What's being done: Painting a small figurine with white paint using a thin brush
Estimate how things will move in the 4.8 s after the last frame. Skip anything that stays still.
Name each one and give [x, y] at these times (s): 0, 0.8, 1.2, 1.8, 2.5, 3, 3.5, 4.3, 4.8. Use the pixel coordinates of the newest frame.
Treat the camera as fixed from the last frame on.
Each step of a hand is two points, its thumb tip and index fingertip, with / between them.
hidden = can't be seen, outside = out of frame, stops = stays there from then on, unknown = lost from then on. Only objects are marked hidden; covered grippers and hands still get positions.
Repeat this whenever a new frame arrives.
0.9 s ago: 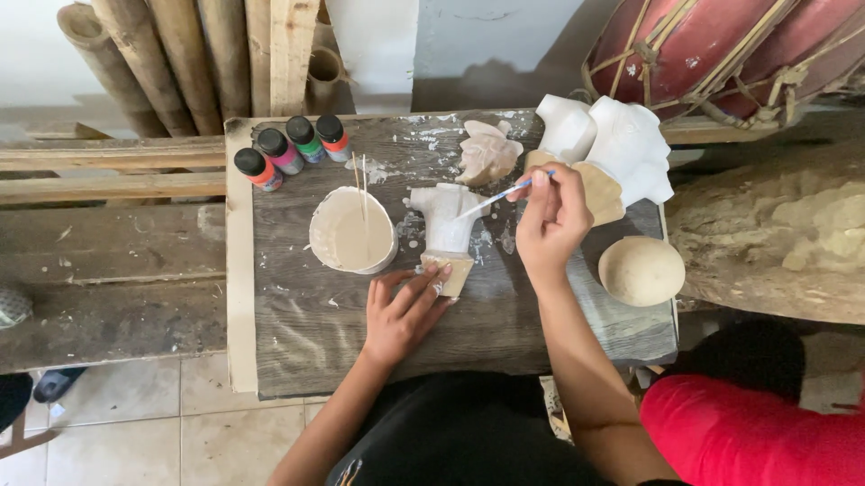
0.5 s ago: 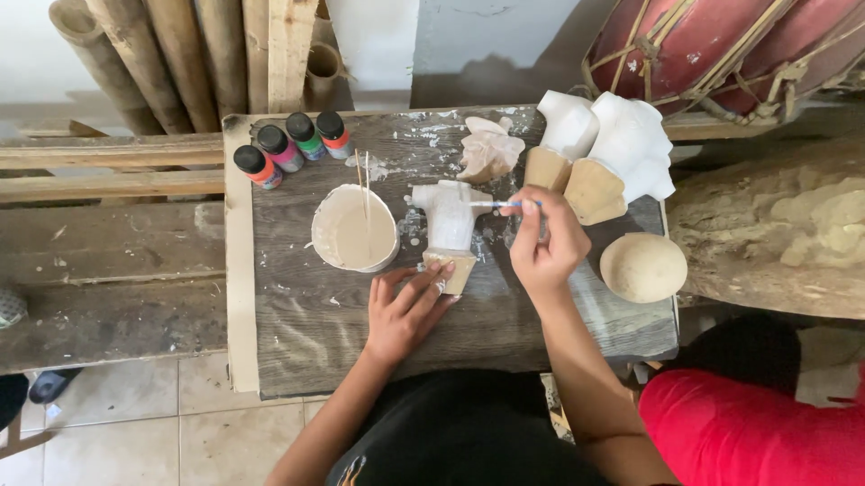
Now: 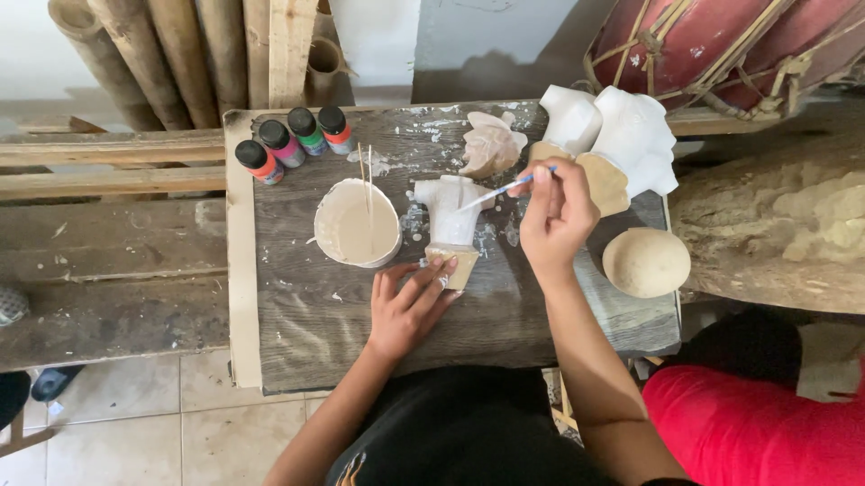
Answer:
thin blue and white paintbrush: [507, 188] [494, 227] [492, 163] [488, 211] [489, 193] [482, 184] [482, 161] [500, 147] [522, 194]
right hand: [546, 169]/[531, 170] [519, 218]/[506, 221] [524, 142]/[510, 148] [518, 198]/[502, 203] [508, 174]/[494, 183] [512, 155]/[499, 164] [507, 140]/[495, 147] [531, 121]/[520, 128] [566, 176]/[551, 178]

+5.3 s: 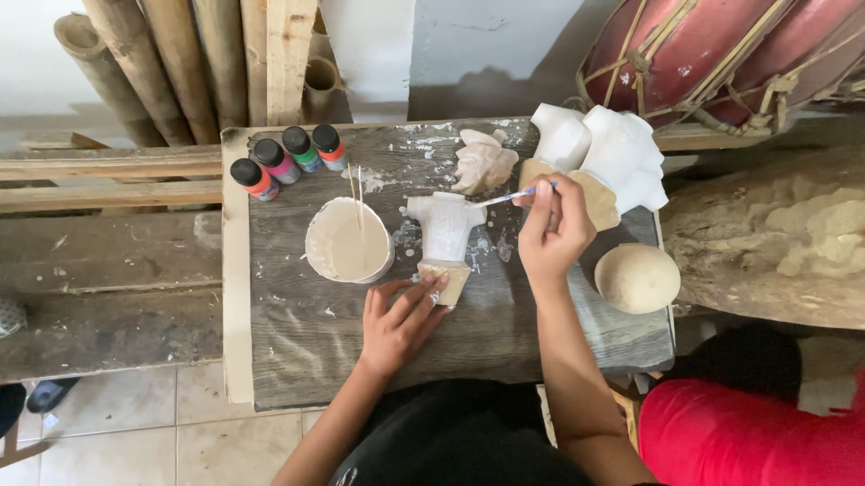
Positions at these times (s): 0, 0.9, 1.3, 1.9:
thin blue and white paintbrush: [515, 196] [517, 234] [516, 222] [514, 222]
right hand: [550, 183]/[537, 183] [555, 223]/[542, 221] [551, 212]/[539, 212] [550, 211]/[538, 210]

